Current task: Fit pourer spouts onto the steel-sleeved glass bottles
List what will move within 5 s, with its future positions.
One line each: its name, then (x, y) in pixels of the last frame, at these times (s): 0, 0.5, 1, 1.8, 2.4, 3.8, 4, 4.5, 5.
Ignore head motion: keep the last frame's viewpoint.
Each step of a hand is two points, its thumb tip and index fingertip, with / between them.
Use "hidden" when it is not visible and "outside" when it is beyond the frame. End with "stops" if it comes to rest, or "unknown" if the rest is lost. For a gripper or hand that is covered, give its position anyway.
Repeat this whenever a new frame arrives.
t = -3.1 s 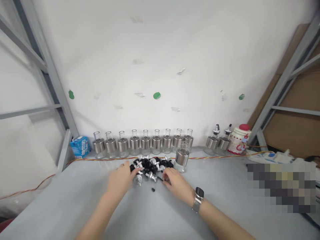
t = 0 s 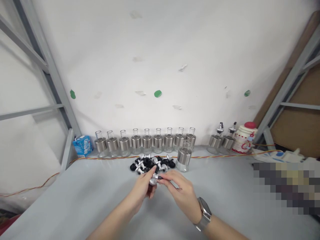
small black spout lever cap: (161, 178) (160, 181) (160, 181) (161, 181) (161, 182) (161, 182) (161, 181) (161, 183) (161, 187)
right hand: (163, 181)/(160, 178) (164, 184)/(160, 182) (164, 184)/(160, 182) (165, 183)/(161, 183) (165, 185)/(161, 184) (165, 186)/(160, 184) (162, 184)/(160, 182) (162, 186)/(160, 188) (161, 187)/(162, 194)

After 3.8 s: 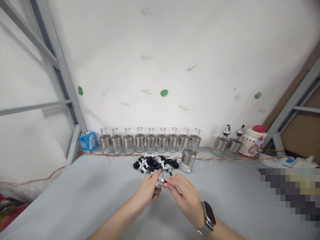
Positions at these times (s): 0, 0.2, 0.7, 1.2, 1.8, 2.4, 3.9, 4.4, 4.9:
silver and black pourer spout: (159, 183) (159, 182) (160, 179) (161, 183) (154, 165) (155, 170) (147, 172) (147, 171) (151, 173)
small black spout lever cap: (166, 181) (165, 181) (165, 183) (165, 187) (172, 176) (172, 173) hidden hidden hidden
left hand: (163, 169)/(161, 183) (162, 169)/(161, 183) (158, 168)/(158, 178) (158, 170)/(159, 181) (156, 164)/(156, 159) (156, 165)/(156, 167) (161, 175)/(154, 172) (162, 175)/(154, 171) (165, 177)/(156, 173)
right hand: (169, 186)/(164, 184) (167, 184)/(164, 181) (166, 186)/(164, 187) (165, 187)/(166, 194) (176, 168)/(178, 172) (175, 176)/(173, 178) (165, 180)/(164, 171) (165, 176)/(162, 177) (165, 174)/(166, 180)

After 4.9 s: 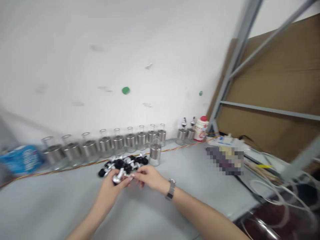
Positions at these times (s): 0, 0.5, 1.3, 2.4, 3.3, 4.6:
silver and black pourer spout: (118, 178) (119, 178) (126, 181) (127, 183) stops
left hand: (132, 177)/(124, 176) (133, 173)/(124, 176) (135, 177)/(131, 181) (136, 181)/(132, 183) (137, 183)/(132, 184) (137, 185)/(132, 186)
right hand: (132, 174)/(135, 180) (139, 165)/(139, 172) (136, 171)/(136, 179) (137, 173)/(138, 179) stops

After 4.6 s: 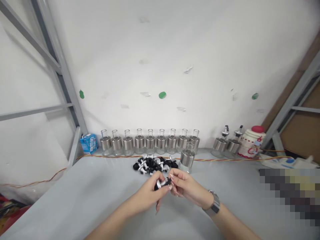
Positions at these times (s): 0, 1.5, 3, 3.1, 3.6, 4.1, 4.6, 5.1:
left hand: (169, 186)/(163, 186) (164, 187)/(163, 185) (162, 188)/(161, 186) (162, 187)/(162, 185) (169, 186)/(165, 187) (168, 185)/(165, 187) (167, 185)/(164, 186) (170, 189)/(165, 185)

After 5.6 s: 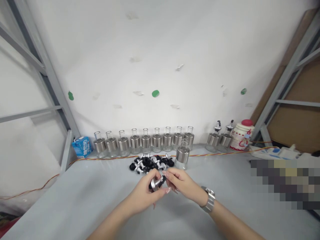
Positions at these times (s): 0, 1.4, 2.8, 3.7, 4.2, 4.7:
steel-sleeved glass bottle: (182, 155) (183, 154) (162, 178) (162, 179) (162, 180) (164, 182)
silver and black pourer spout: (155, 184) (145, 161) (145, 159) (144, 160) (146, 162) (149, 153)
small black spout lever cap: (163, 179) hidden (138, 152) (137, 154) (140, 156) (143, 148)
left hand: (167, 190)/(161, 183) (148, 161)/(148, 158) (143, 159)/(144, 156) (144, 159)/(142, 161) (145, 162)/(144, 163) (149, 161)/(149, 155)
right hand: (165, 172)/(169, 185) (177, 155)/(191, 146) (164, 189)/(162, 176) (164, 191)/(162, 177) (164, 192)/(162, 179) (166, 189)/(159, 182)

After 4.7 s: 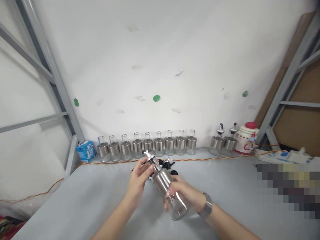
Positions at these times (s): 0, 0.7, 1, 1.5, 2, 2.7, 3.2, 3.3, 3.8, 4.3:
steel-sleeved glass bottle: (166, 187) (168, 193) (167, 192) (175, 191) (167, 183) (163, 184) (162, 190) (162, 190) (161, 192) (165, 193)
silver and black pourer spout: (150, 157) (149, 161) (150, 161) (152, 161) (163, 163) (149, 165) (144, 173) (145, 173) (146, 174) (151, 163)
small black spout lever cap: (145, 152) (146, 154) (147, 153) (148, 154) (159, 159) (142, 164) hidden hidden hidden (147, 156)
left hand: (151, 166)/(150, 159) (154, 170)/(151, 163) (155, 170)/(152, 163) (157, 172)/(155, 163) (163, 182)/(163, 170) (154, 171)/(151, 165) (154, 173)/(151, 167) (156, 175)/(152, 167) (155, 175)/(152, 176) (155, 170)/(153, 162)
right hand: (168, 194)/(161, 187) (172, 204)/(155, 190) (170, 204)/(158, 188) (176, 186)/(161, 198) (159, 194)/(162, 172) (164, 193)/(161, 174) (165, 199)/(160, 180) (165, 199)/(160, 180) (166, 202)/(161, 188) (158, 203)/(157, 181)

